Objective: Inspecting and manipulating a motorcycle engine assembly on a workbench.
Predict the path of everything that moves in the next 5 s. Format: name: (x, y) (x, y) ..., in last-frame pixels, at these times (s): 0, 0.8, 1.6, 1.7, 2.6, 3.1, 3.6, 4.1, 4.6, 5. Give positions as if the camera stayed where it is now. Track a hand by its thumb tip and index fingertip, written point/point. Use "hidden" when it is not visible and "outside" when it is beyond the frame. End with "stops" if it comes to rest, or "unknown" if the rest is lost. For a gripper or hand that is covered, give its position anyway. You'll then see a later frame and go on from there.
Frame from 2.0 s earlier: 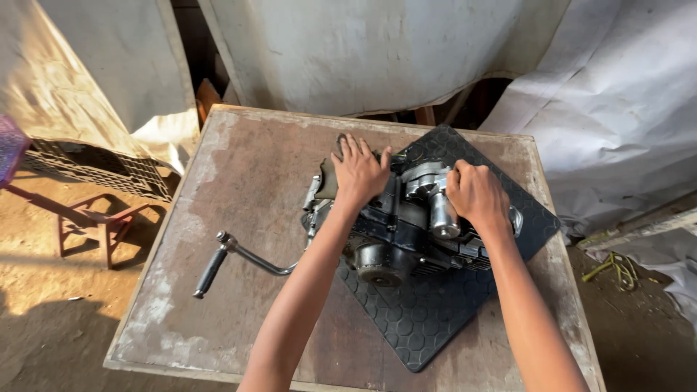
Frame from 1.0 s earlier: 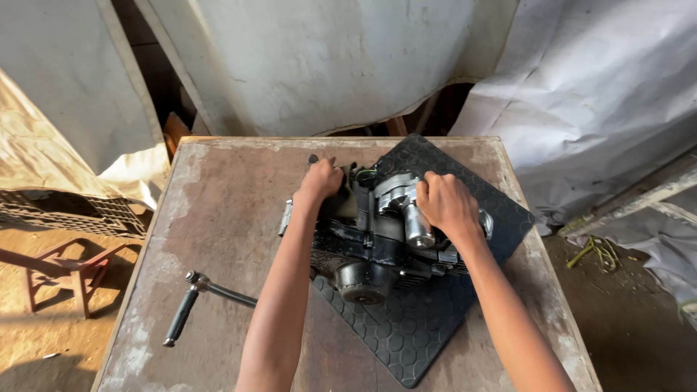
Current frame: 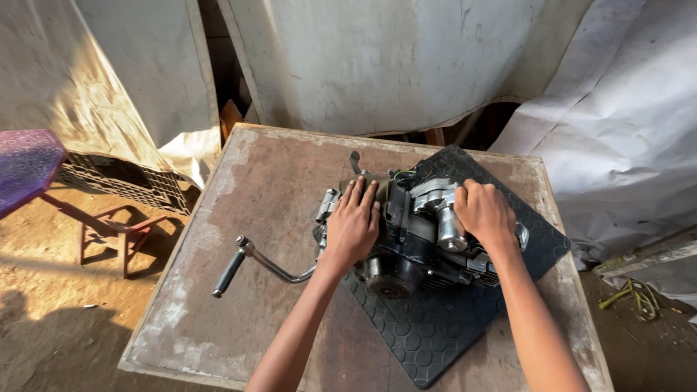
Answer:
olive green cleaning rag: (357, 204) (367, 199) (370, 197) (374, 194) (359, 205) (371, 197) (370, 200) (363, 201) (377, 196) (377, 196)
left hand: (376, 205)/(374, 182) (401, 180)/(395, 172) (401, 175)/(394, 164) (391, 170)/(395, 161) (379, 219)/(374, 191) (398, 165)/(378, 158) (401, 171)/(383, 166) (392, 211)/(381, 186) (406, 166)/(387, 165) (406, 173)/(385, 180)

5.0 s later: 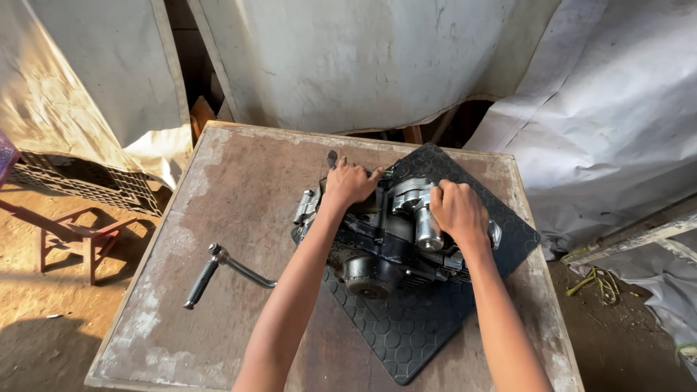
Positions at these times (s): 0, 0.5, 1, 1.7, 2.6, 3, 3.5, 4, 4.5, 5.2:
olive green cleaning rag: (352, 196) (336, 208) (348, 202) (340, 199) (350, 205) (333, 211) (350, 197) (346, 205) (333, 208) (333, 204)
left hand: (380, 172)/(360, 180) (374, 221)/(357, 192) (370, 175)/(361, 166) (374, 198)/(369, 176) (375, 182)/(364, 172) (366, 223)/(359, 195) (374, 171)/(362, 167) (375, 183)/(359, 168) (364, 216)/(349, 188) (357, 212)/(345, 189)

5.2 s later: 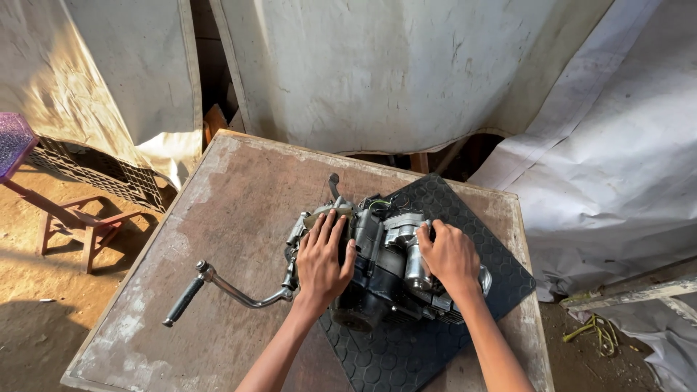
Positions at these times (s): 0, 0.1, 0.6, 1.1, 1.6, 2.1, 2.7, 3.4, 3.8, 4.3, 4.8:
olive green cleaning rag: (329, 231) (329, 230) (332, 234) (341, 240) (340, 241) (336, 238) (331, 237) (335, 233) (334, 229) (340, 234) (331, 229)
left hand: (351, 241)/(343, 216) (352, 242)/(344, 216) (352, 231)/(346, 205) (369, 218)/(363, 199) (365, 218)/(362, 201) (355, 213)/(358, 193) (349, 227)/(350, 203) (369, 222)/(359, 200) (368, 224)/(357, 200) (360, 214)/(363, 197) (367, 226)/(359, 201)

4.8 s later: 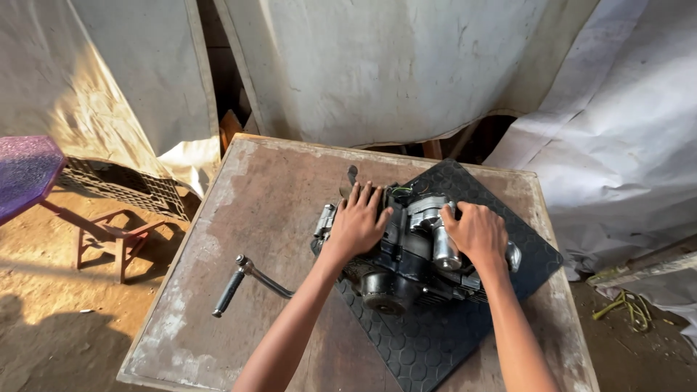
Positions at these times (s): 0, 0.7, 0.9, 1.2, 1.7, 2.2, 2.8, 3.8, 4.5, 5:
olive green cleaning rag: (355, 217) (357, 214) (354, 218) (359, 217) (358, 216) (361, 222) (353, 228) (361, 220) (373, 210) (357, 226)
left hand: (390, 211)/(379, 188) (377, 191)/(375, 185) (375, 207)/(375, 189) (374, 193)/(376, 180) (382, 198)/(374, 181) (378, 193)/(375, 180) (372, 220)/(372, 197) (396, 216)/(378, 193) (401, 181)/(380, 177) (396, 218)/(379, 195)

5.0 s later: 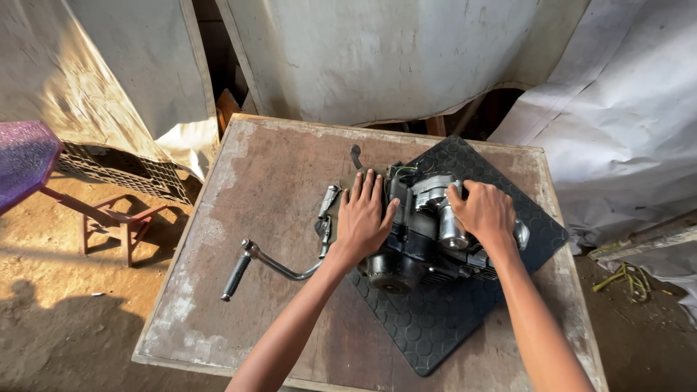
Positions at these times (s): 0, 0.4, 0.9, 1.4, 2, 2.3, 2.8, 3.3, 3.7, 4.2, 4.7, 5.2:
olive green cleaning rag: (356, 207) (370, 188) (364, 193) (361, 193) (358, 198) (355, 207) (365, 197) (350, 200) (342, 211) (364, 188) (343, 209) (357, 195)
left hand: (395, 198)/(378, 175) (397, 151)/(378, 147) (395, 175)/(384, 165) (391, 180)/(381, 163) (384, 168)/(374, 157) (378, 200)/(372, 178) (388, 161)/(383, 155) (371, 176)/(371, 160) (365, 199)/(361, 177) (377, 157)/(369, 150) (368, 192)/(364, 171) (386, 166)/(373, 155)

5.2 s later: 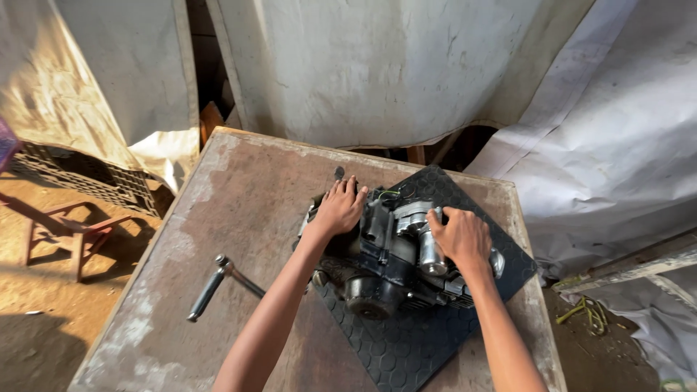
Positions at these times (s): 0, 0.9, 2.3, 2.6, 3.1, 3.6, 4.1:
olive green cleaning rag: (337, 217) (328, 229) (336, 230) (339, 226) (353, 213) (332, 231) (339, 217)
left hand: (368, 190)/(354, 178) (372, 234)/(351, 205) (375, 243)/(358, 212) (379, 215)/(360, 192) (378, 180)/(362, 172) (374, 233)/(358, 204) (380, 194)/(361, 181)
right hand: (429, 214)/(441, 218) (433, 214)/(445, 226) stops

